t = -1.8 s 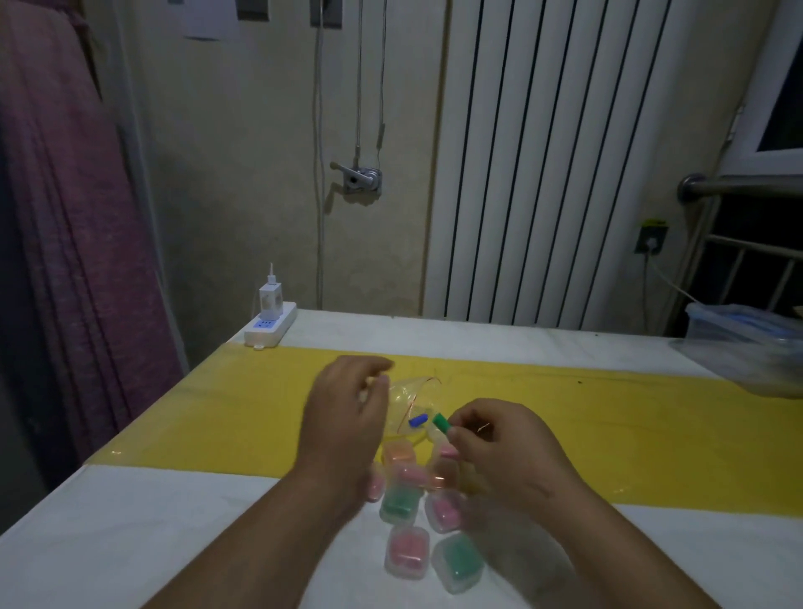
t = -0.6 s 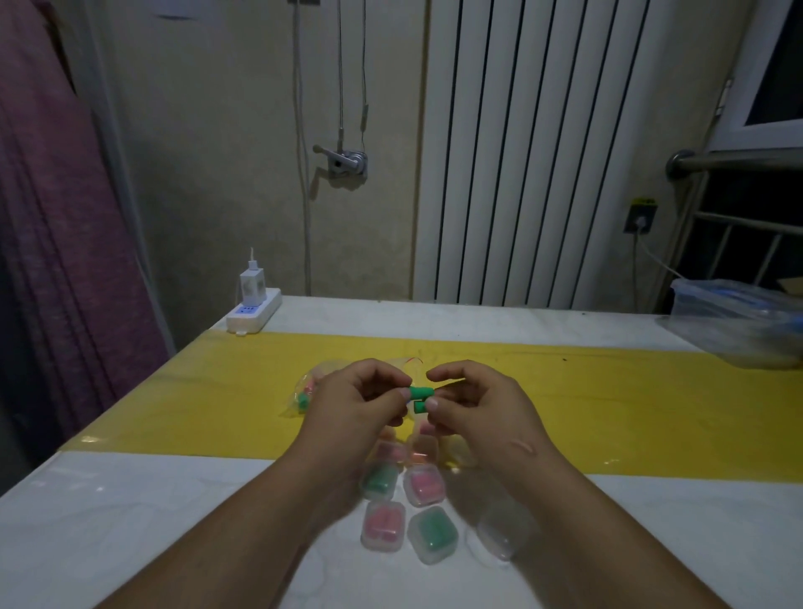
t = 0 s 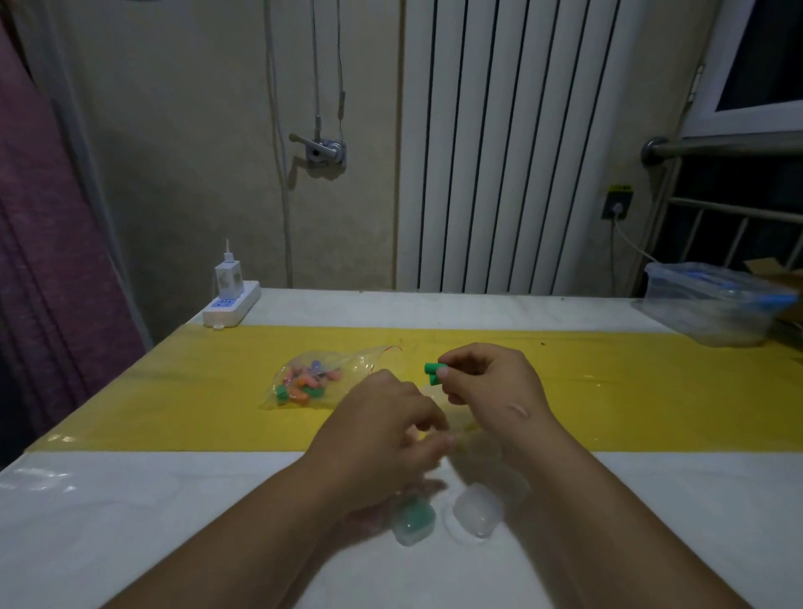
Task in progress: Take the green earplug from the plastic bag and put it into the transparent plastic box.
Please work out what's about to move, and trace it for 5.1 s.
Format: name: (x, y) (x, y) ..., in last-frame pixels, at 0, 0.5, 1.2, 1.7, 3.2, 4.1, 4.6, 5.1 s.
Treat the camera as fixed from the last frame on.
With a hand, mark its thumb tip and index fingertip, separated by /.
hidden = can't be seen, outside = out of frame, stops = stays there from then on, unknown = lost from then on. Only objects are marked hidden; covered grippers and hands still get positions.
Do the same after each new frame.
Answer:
pair of green earplugs: (434, 373) (437, 372) (408, 396) (407, 400) (409, 403) (398, 414) (403, 412) (411, 418)
small transparent plastic box: (478, 511) (476, 508) (380, 370) (391, 373) (391, 380) (385, 388) (385, 385) (391, 391)
left hand: (463, 434)/(448, 431) (479, 509)/(476, 472) (375, 375)/(389, 348) (374, 371)/(393, 346) (392, 388)/(395, 359) (380, 381)/(397, 366) (400, 390)/(407, 354) (385, 378)/(400, 367)
right hand: (439, 368)/(436, 361) (441, 365)/(439, 362) (427, 392)/(405, 390) (405, 377)/(402, 397) (402, 381)/(400, 393) (392, 378)/(396, 416) (392, 381)/(386, 403) (408, 399)/(411, 421)

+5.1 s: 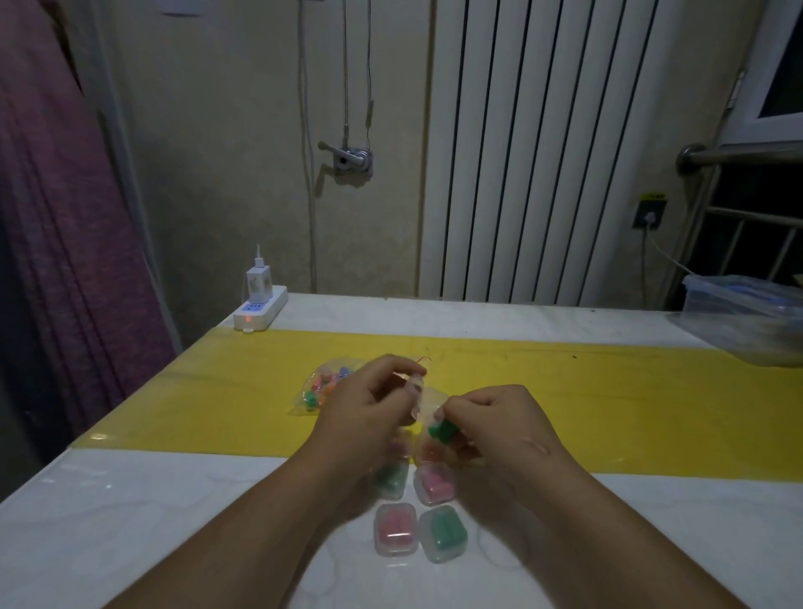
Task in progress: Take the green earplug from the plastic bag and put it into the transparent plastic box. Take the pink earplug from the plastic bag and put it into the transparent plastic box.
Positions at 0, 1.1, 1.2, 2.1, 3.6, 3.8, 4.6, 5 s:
pair of green earplugs: (443, 431) (422, 393) (422, 391) (438, 391) (469, 485) stops
small transparent plastic box: (424, 402) (396, 397) (396, 395) (418, 391) (469, 485) stops
left hand: (417, 389)/(434, 377) (428, 413)/(431, 374) (427, 412)/(430, 376) (374, 371)/(401, 369) (367, 367)/(379, 353) (322, 378)/(351, 346) (310, 377)/(313, 358) (320, 376)/(319, 367)
right hand: (440, 410)/(442, 433) (433, 393)/(426, 390) (431, 389)/(424, 383) (443, 386)/(446, 378) (463, 466)/(471, 460) (445, 411)/(443, 413) (392, 385)/(369, 388) (365, 359)/(365, 380)

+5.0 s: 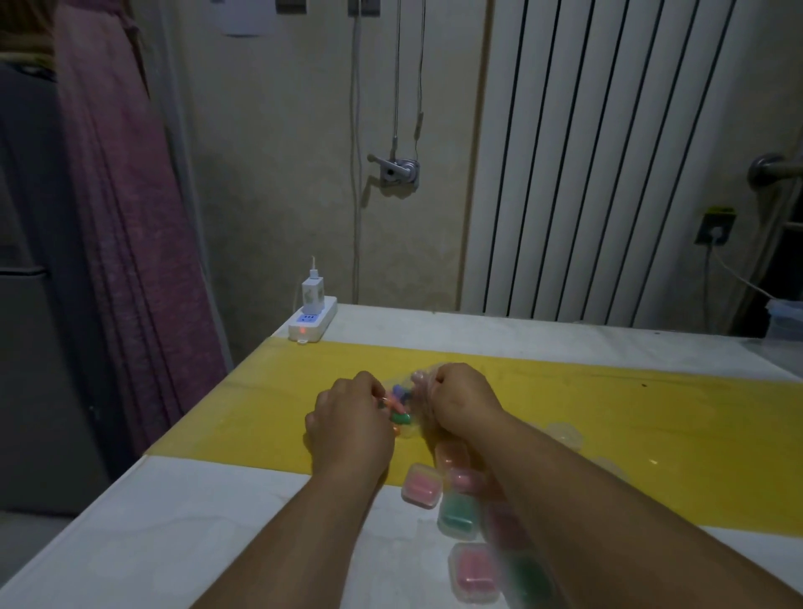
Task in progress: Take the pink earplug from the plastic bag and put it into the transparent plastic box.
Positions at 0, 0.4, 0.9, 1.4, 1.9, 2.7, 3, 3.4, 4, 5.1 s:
pair of pink earplugs: hidden hidden hidden hidden (493, 404) (510, 430) (513, 432) (543, 418) (589, 414) (524, 445)
small transparent plastic box: hidden hidden hidden hidden hidden hidden hidden hidden (644, 565) (502, 408)
clear plastic bag of earplugs: (404, 404) (405, 404) (406, 400) (405, 397) (444, 407) (413, 419) stops
left hand: (380, 396)/(379, 386) (375, 398)/(385, 400) (377, 396)/(384, 395) (370, 399)/(376, 395) (400, 374)/(407, 362) (508, 422)/(502, 420) (510, 423)/(504, 421) (500, 425)/(511, 423) (651, 547)/(655, 512) (508, 434)/(492, 402)
right hand: (425, 380)/(426, 402) (423, 397)/(422, 402) (417, 398)/(409, 403) (425, 394)/(420, 403) (482, 396)/(507, 396) (510, 439)/(524, 413) (508, 434)/(513, 413) (536, 412)/(543, 414) (578, 398)/(587, 412) (536, 426)/(521, 442)

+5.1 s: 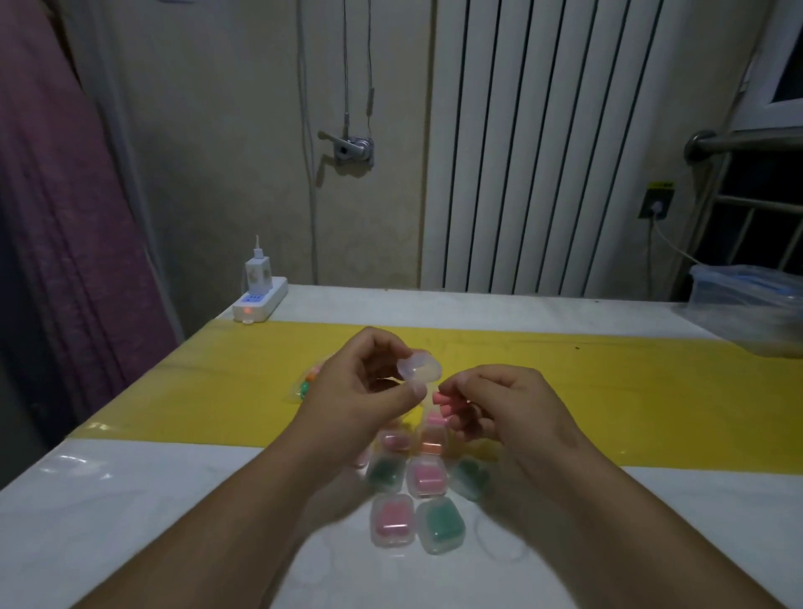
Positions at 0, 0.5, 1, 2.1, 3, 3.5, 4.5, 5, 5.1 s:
pair of pink earplugs: (443, 402) (438, 399) (445, 401) (442, 399) (430, 380) (420, 379) (439, 381) (446, 374) (472, 359)
small transparent plastic box: (419, 368) (429, 373) (430, 375) (430, 384) (396, 389) (395, 382) (432, 373) (446, 374) (472, 359)
left hand: (425, 391)/(409, 363) (420, 391)/(425, 356) (425, 394)/(423, 366) (398, 379)/(435, 348) (428, 401)/(429, 363) (431, 403)/(430, 365) (413, 372)/(428, 361) (408, 372)/(410, 348) (394, 365)/(400, 348)
right hand: (454, 383)/(440, 400) (446, 372)/(434, 396) (457, 367)/(436, 392) (444, 387)/(436, 400) (439, 381)/(435, 378) (426, 382)/(418, 376) (437, 370)/(447, 363) (448, 363)/(446, 368) (475, 347)/(472, 353)

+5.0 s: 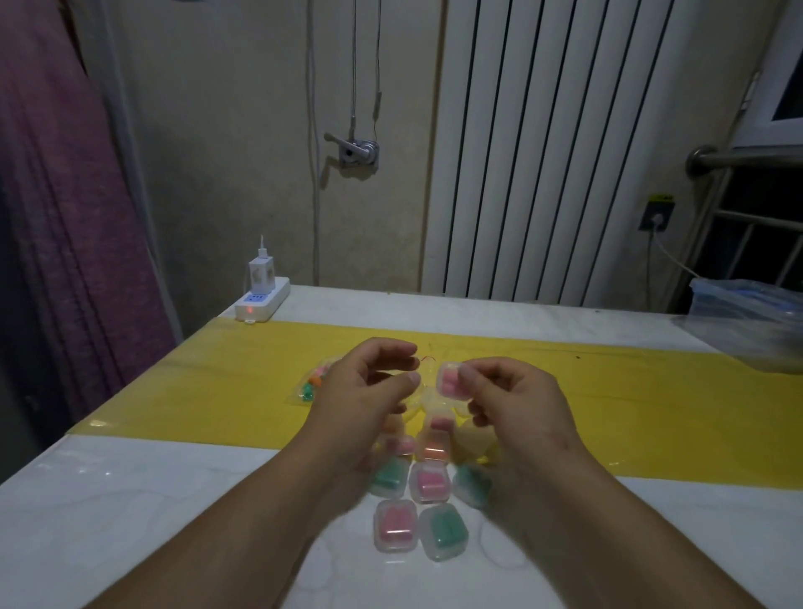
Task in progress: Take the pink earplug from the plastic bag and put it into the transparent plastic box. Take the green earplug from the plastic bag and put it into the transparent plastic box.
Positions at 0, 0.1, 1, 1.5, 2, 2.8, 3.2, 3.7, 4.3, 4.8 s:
pair of pink earplugs: (453, 380) (479, 366) (461, 459) stops
small transparent plastic box: (453, 380) (479, 366) (461, 459) stops
clear plastic bag of earplugs: (316, 382) (316, 382) (316, 382) (355, 377) (339, 367) (339, 368) (346, 371) (346, 372) (348, 370) (354, 368)
left hand: (414, 377)/(417, 353) (400, 370)/(408, 353) (336, 383)/(365, 346) (304, 375)/(321, 349) (314, 371)/(315, 369) (324, 375)/(329, 350) (334, 377)/(336, 356) (335, 363)/(328, 357) (338, 343)/(328, 350) (351, 362)/(337, 356)
right hand: (455, 369)/(453, 374) (481, 354)/(479, 359) (449, 399)/(445, 396) (416, 382)/(405, 389) (362, 351)/(377, 391) (361, 374)/(349, 380) (346, 378)/(345, 383) (356, 385)/(353, 391) (334, 363)/(333, 373) (339, 372)/(332, 367)

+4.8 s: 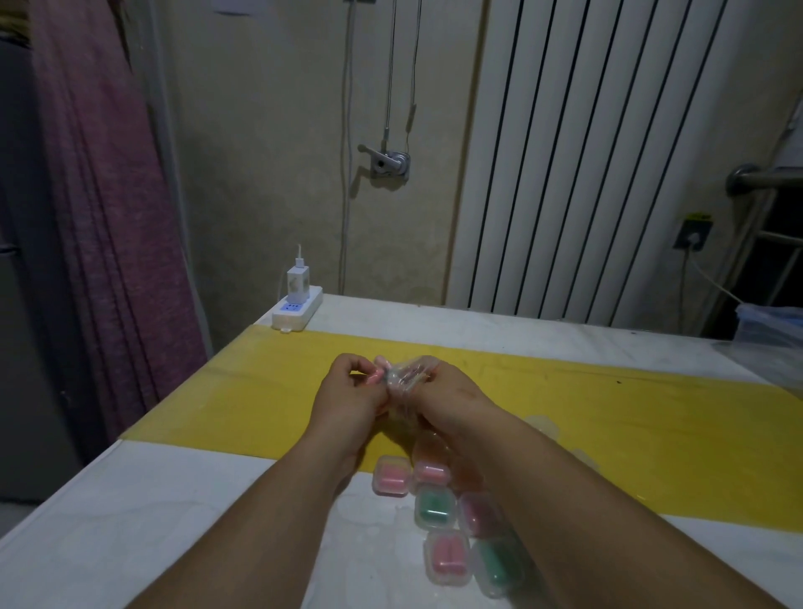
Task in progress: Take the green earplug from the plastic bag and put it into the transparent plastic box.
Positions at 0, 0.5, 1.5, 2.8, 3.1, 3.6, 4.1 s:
pair of green earplugs: hidden hidden (502, 411) (505, 416) (548, 406) (566, 403) (522, 419)
small transparent plastic box: hidden hidden hidden hidden (582, 503) (601, 508) (498, 416)
clear plastic bag of earplugs: (397, 385) (386, 390) (373, 397) stops
left hand: (394, 380)/(380, 373) (354, 373)/(352, 375) (470, 409)/(473, 407) (488, 417)/(493, 410) (523, 435)/(520, 438) (597, 501)/(578, 464) (489, 433)/(491, 395)
right hand: (384, 390)/(378, 386) (411, 387)/(406, 385) (496, 427)/(507, 412) (512, 422)/(513, 415) (555, 411)/(561, 408) (572, 406)/(578, 403) (540, 421)/(520, 408)

